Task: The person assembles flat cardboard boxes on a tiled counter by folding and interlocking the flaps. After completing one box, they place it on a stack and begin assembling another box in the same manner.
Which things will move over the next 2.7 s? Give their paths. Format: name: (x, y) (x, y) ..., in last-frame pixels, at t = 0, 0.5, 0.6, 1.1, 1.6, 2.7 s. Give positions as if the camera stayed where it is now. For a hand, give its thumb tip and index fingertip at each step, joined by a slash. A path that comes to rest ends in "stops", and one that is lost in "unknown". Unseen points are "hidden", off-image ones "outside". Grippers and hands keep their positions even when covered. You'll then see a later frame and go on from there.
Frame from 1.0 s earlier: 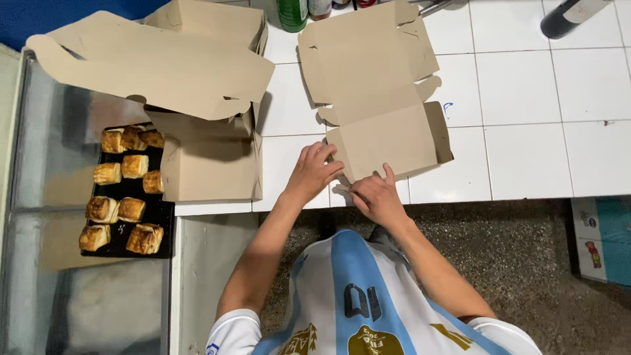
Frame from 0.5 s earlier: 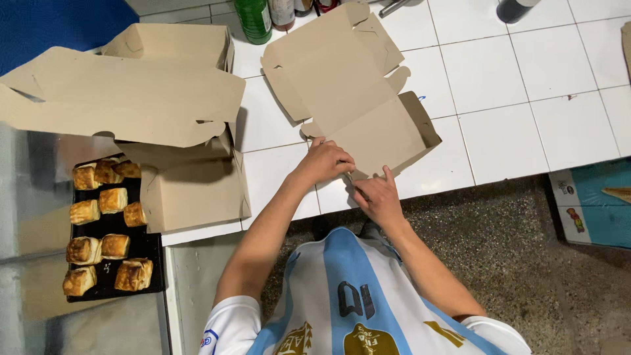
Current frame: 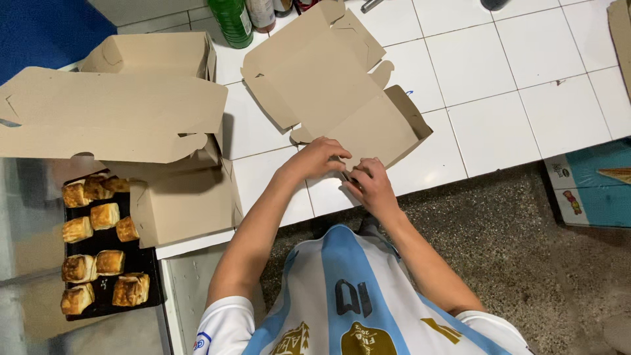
brown cardboard box blank: (333, 95) (338, 97) (337, 97) (349, 99) (351, 105) (378, 121)
left hand: (345, 169)/(350, 159) (332, 171)/(337, 154) (334, 167)/(337, 152) (317, 163)/(312, 149) (283, 133)/(276, 137) (334, 210)/(343, 196)
right hand: (345, 181)/(351, 174) (354, 194)/(365, 179) (358, 191)/(368, 176) (396, 182)/(398, 178) (409, 184)/(412, 182) (447, 172)/(445, 162)

